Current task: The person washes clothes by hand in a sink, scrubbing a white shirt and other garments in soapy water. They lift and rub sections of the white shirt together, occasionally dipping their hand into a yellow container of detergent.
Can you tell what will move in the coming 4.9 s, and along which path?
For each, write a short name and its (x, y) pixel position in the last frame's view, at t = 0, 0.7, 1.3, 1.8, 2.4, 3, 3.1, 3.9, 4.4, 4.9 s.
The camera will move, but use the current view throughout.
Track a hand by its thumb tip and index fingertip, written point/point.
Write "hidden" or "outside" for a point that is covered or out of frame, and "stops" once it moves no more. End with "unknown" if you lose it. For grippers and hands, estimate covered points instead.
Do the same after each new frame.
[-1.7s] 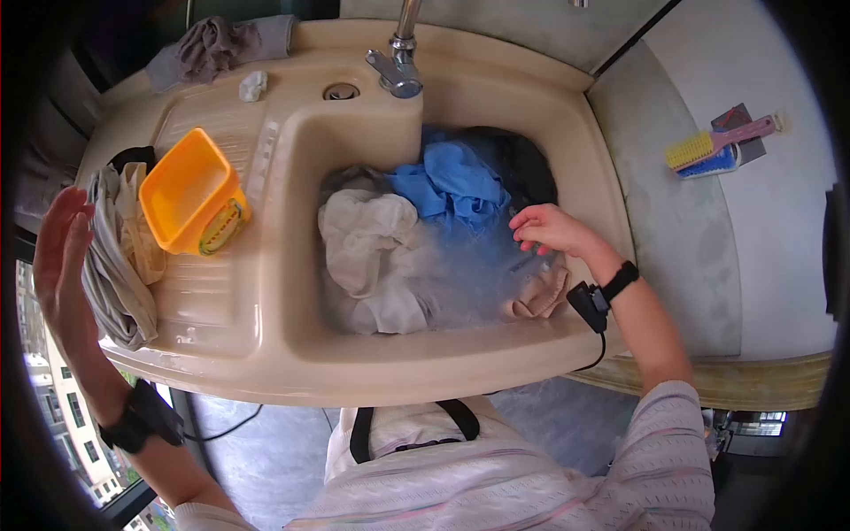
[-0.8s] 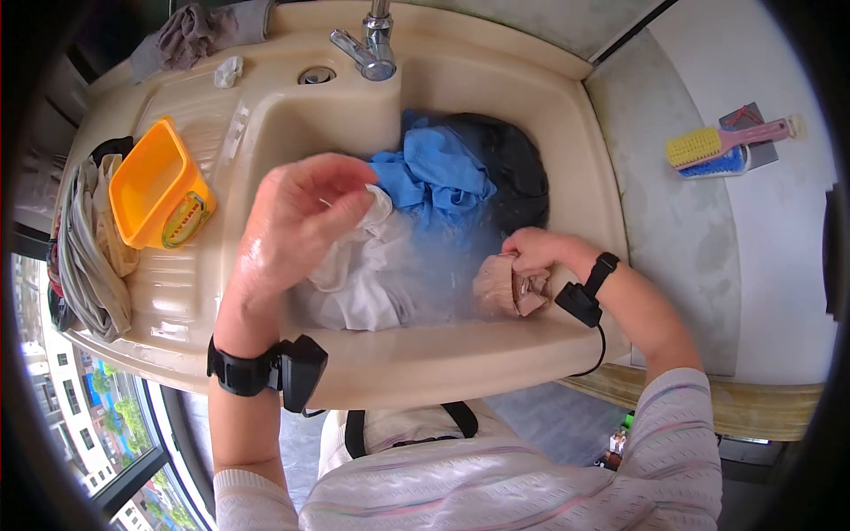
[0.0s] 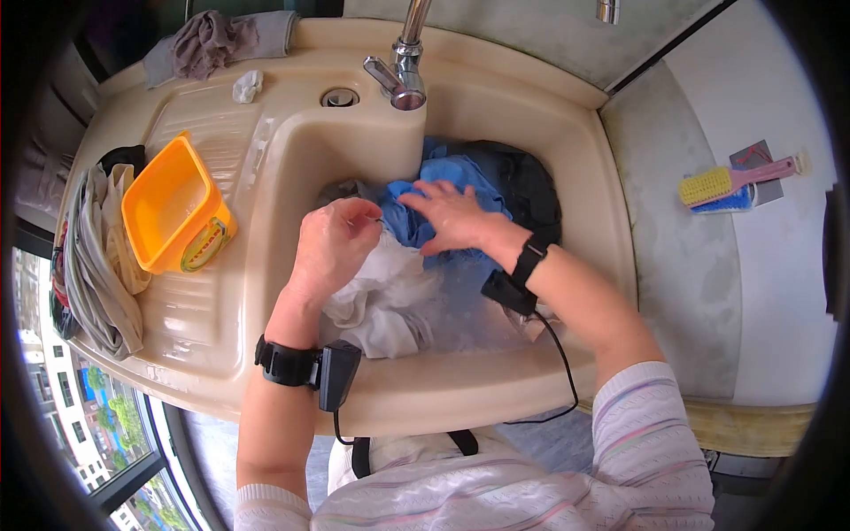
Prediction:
white T-shirt with black lettering: hidden (450, 246) (435, 262) (473, 234) (522, 254) (587, 308) (588, 324) (604, 371) (644, 411) (635, 311)
blue garment: (445, 196) (529, 190) (496, 176) stops
left hand: (372, 229)/(373, 217) (372, 233)/(370, 220) (369, 236)/(367, 224) (371, 241)/(369, 228) (394, 257)/(394, 245) (437, 242)/(430, 230) (426, 229)/(428, 214) (544, 154)/(535, 137) (446, 278)/(443, 243) (406, 62)/(419, 68)
right hand: (430, 243)/(409, 199) (569, 158)/(564, 142) (428, 254)/(419, 221) (502, 207)/(495, 199) (523, 181)/(517, 176) (625, 187)/(620, 175) (613, 213)/(604, 190) (513, 235)/(510, 209) (586, 170)/(554, 185) (638, 157)/(617, 162)

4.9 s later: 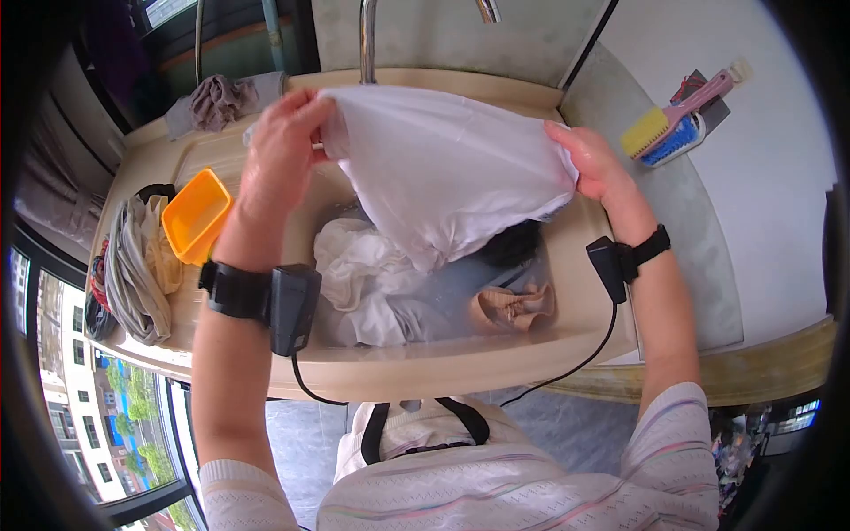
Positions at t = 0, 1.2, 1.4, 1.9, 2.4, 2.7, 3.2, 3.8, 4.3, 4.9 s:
white T-shirt with black lettering: (438, 170) (404, 179) (412, 150) (460, 164) (437, 272) (412, 279) (402, 281) (407, 271) (410, 269) (404, 274)
left hand: (327, 93)/(339, 96) (474, 238)/(450, 252) (448, 209)/(436, 214) (360, 176)/(372, 172) (389, 292)/(395, 275) (352, 279)/(357, 266) (345, 274)/(358, 273) (336, 279)/(340, 276) (336, 277)/(356, 260) (344, 272)/(336, 269)
right hand: (550, 120)/(538, 131) (442, 125)/(426, 107) (457, 87)/(439, 56) (600, 59)/(589, 26) (481, 246)/(497, 223) (458, 234)/(468, 213) (429, 234)/(431, 220) (457, 200)/(456, 202) (462, 199)/(459, 200) (449, 205)/(446, 205)

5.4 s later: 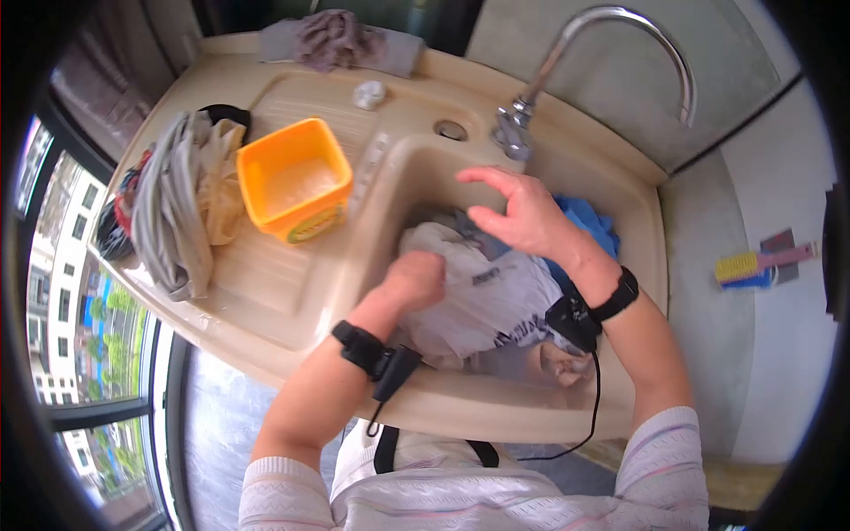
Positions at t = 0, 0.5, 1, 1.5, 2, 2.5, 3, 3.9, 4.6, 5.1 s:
white T-shirt with black lettering: (489, 305) (478, 319) (488, 304) (478, 308) (478, 309) (497, 301) (493, 308) (490, 309) (476, 302) (479, 298)
left hand: (434, 287)/(434, 280) (436, 269)/(452, 231) (430, 283)/(433, 281) (432, 278)/(435, 276) (431, 278)/(434, 275) (430, 281)/(439, 264) (435, 280)/(449, 256) (434, 271)/(448, 236) (442, 248)/(450, 244) (441, 245)/(451, 238)
right hand: (479, 211)/(465, 178) (314, 228)/(308, 215) (458, 213)/(455, 217) (508, 270)/(505, 267) (519, 267)/(512, 262) (456, 291)/(446, 279) (453, 287)/(448, 290) (459, 273)/(454, 259) (508, 286)/(506, 271) (523, 270)/(521, 259)

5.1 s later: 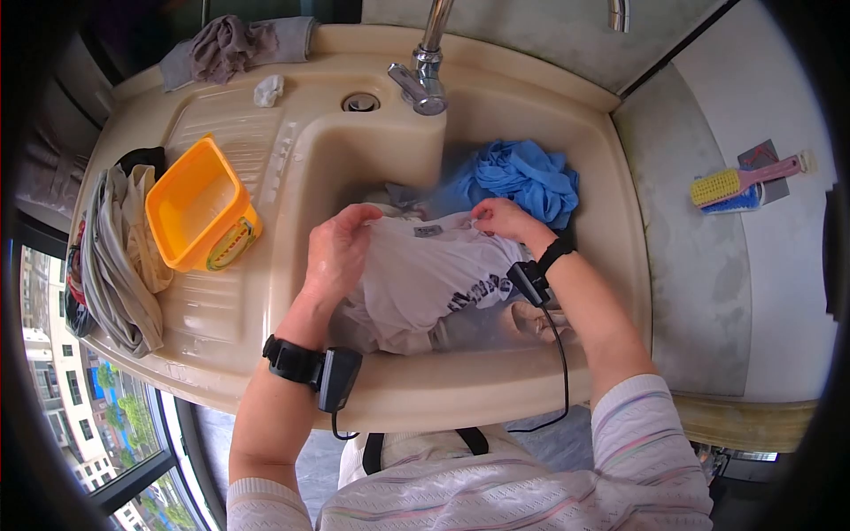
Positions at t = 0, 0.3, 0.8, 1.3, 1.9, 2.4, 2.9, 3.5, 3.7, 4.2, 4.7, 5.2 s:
white T-shirt with black lettering: (428, 273) (429, 274) (447, 268) (450, 294) (469, 288) (493, 271) (481, 293) (484, 289) (506, 269) (484, 302) (489, 291) (488, 285)
left hand: (363, 230)/(373, 220) (362, 232)/(375, 217) (375, 246)/(384, 245) (412, 276)/(421, 268) (426, 211)/(440, 217) (421, 231)/(444, 233) (462, 216)/(468, 239) (468, 227)/(469, 227) (447, 233)/(462, 241) (445, 230)/(466, 233) (500, 243)/(489, 246) (468, 238)/(468, 234)
right hand: (474, 230)/(471, 218) (469, 224)/(478, 223) (524, 175)/(521, 182) (520, 247)/(523, 247) (473, 232)/(470, 230) (424, 243)/(435, 251) (465, 218)/(473, 230) (490, 215)/(498, 235) (438, 251)/(451, 262) (459, 216)/(468, 232) (502, 192)/(510, 218) (501, 253)/(506, 258)

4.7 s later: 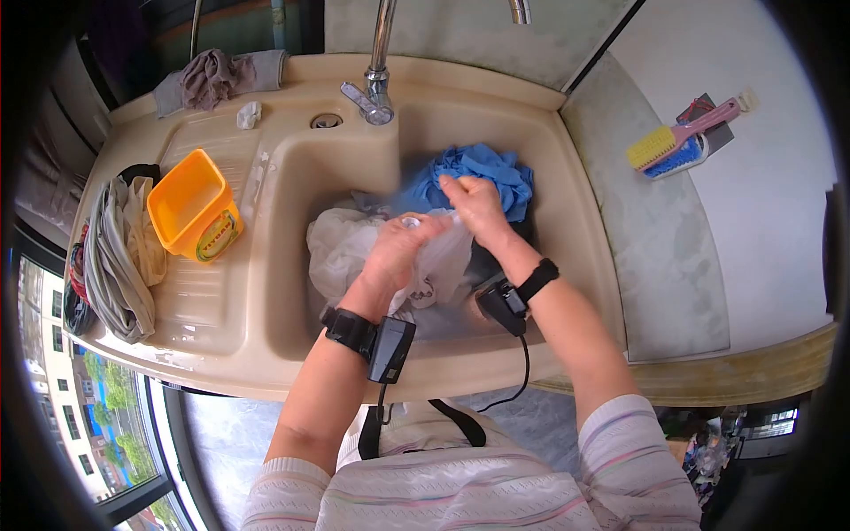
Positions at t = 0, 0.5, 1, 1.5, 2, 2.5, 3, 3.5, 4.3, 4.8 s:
white T-shirt with black lettering: (438, 265) (436, 259) (436, 283) (428, 270) (450, 238) (438, 280) (435, 266) (451, 240) (439, 279) (438, 256)
left hand: (438, 217)/(431, 223) (414, 218)/(414, 216) (394, 207)/(410, 214) (391, 204)/(404, 213) (386, 209)/(406, 220) (400, 223)/(411, 220) (389, 196)/(405, 219) (387, 208)/(403, 225) (392, 219)/(408, 226) (394, 198)/(409, 213)
right hand: (442, 179)/(454, 202) (443, 227)/(450, 233) (390, 204)/(400, 217) (415, 203)/(430, 221) (395, 231)/(400, 229) (400, 203)/(411, 217) (428, 221)/(434, 235) (396, 237)/(401, 238) (402, 217)/(414, 224) (439, 218)/(442, 219)

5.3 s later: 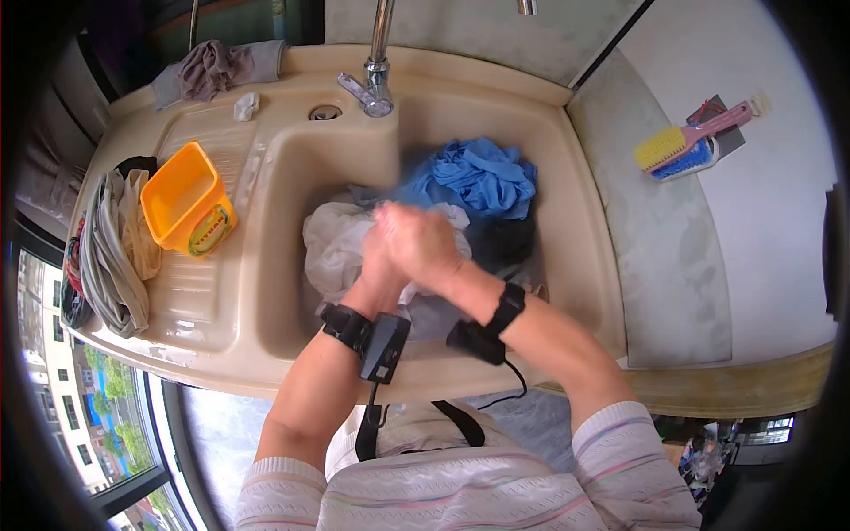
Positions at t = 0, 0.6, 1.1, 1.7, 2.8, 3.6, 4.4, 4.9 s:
white T-shirt with black lettering: (446, 239) (435, 277) (452, 254) (452, 242) (438, 248) (451, 254) (431, 273) (429, 267)
left hand: (383, 208)/(404, 214) (402, 202)/(421, 214) (451, 239)/(438, 240) (389, 215)/(408, 214) (446, 266)/(447, 239) (450, 222)/(445, 207) (366, 209)/(381, 215) (383, 220)/(396, 216)
right hand: (386, 213)/(394, 222) (415, 204)/(425, 214) (476, 191)/(471, 186) (376, 231)/(386, 229) (449, 243)/(444, 220) (467, 215)/(449, 211) (374, 226)/(375, 220) (368, 214)/(379, 225)

